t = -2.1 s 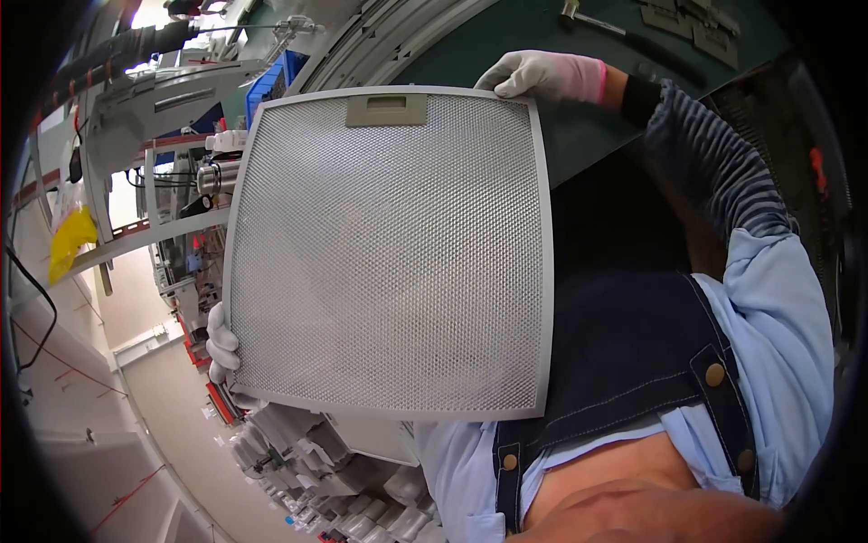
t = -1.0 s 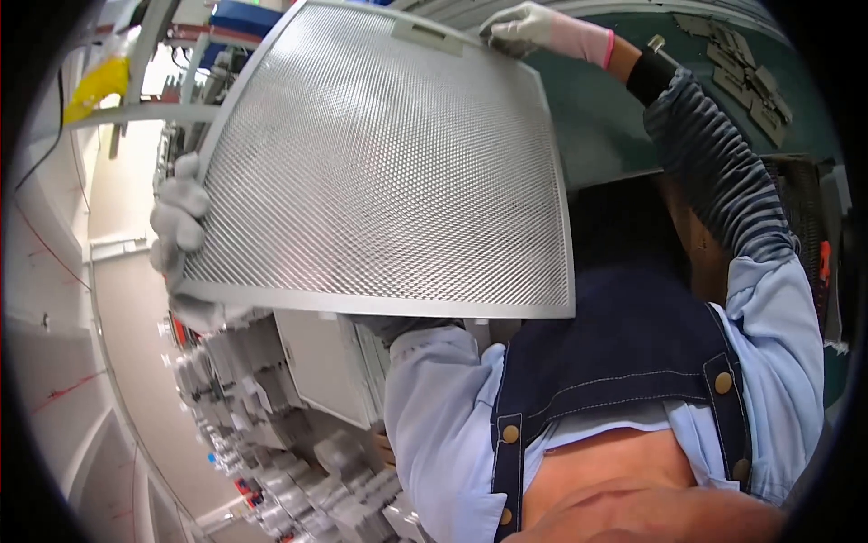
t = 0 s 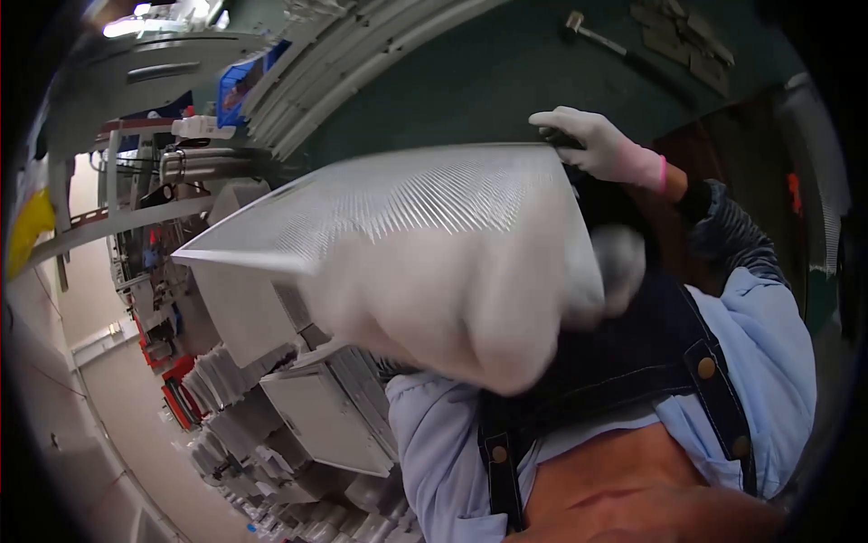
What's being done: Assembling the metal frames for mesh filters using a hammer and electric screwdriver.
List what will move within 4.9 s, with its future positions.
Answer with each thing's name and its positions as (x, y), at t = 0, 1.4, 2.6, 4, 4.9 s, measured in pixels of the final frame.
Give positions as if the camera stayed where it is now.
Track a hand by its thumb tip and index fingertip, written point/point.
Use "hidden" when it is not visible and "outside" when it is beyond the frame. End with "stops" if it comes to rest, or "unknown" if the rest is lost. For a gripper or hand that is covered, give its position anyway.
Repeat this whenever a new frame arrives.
metal-framed mesh filter: (407, 210) (311, 125) (317, 119) (382, 255) (397, 250)
small black-handled hammer: (628, 56) hidden outside (637, 69) (637, 69)
left hand: (581, 179)/(532, 199) outside outside (251, 390)/(233, 354) (252, 314)/(249, 296)

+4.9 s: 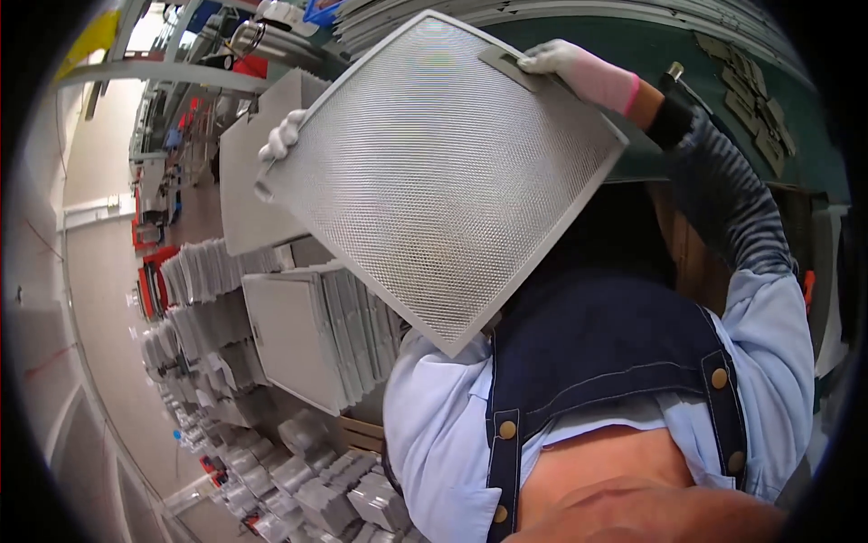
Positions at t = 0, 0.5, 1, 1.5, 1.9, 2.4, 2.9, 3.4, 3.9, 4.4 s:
metal-framed mesh filter: (441, 176) (440, 168) (387, 99) (488, 151) (520, 74) (510, 70) (456, 223) (500, 230) (508, 229) (492, 224)
left hand: (263, 195)/(272, 168) (219, 116)/(236, 83) (126, 8)/outside (326, 45)/(363, 3) (383, 140)/(380, 124) (383, 118)/(371, 103) (381, 153)/(377, 148) (446, 143)/(448, 142) (446, 145)/(450, 148) (405, 145)/(405, 157)
right hand: (520, 64)/(516, 75) outside outside outside/(465, 0) outside (673, 63)/(658, 59) (606, 286)/(580, 266) (679, 225)/(679, 221) (695, 130)/(687, 121) (447, 95)/(445, 62)

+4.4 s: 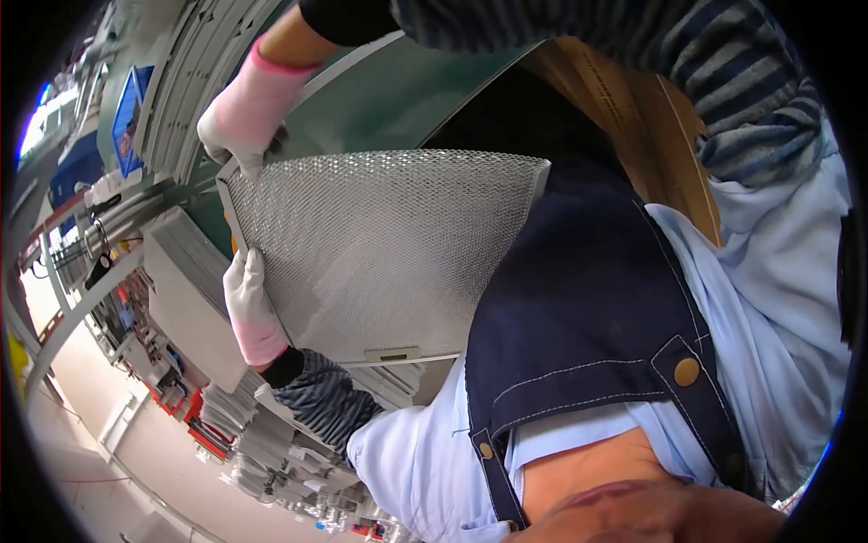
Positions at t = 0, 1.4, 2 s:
metal-framed mesh filter: (380, 251) (346, 241) (349, 193)
left hand: (256, 250)/(267, 254) (251, 245)/(265, 232) (257, 234)/(268, 225)
right hand: (237, 195)/(215, 160) (233, 168)/(229, 172) unknown

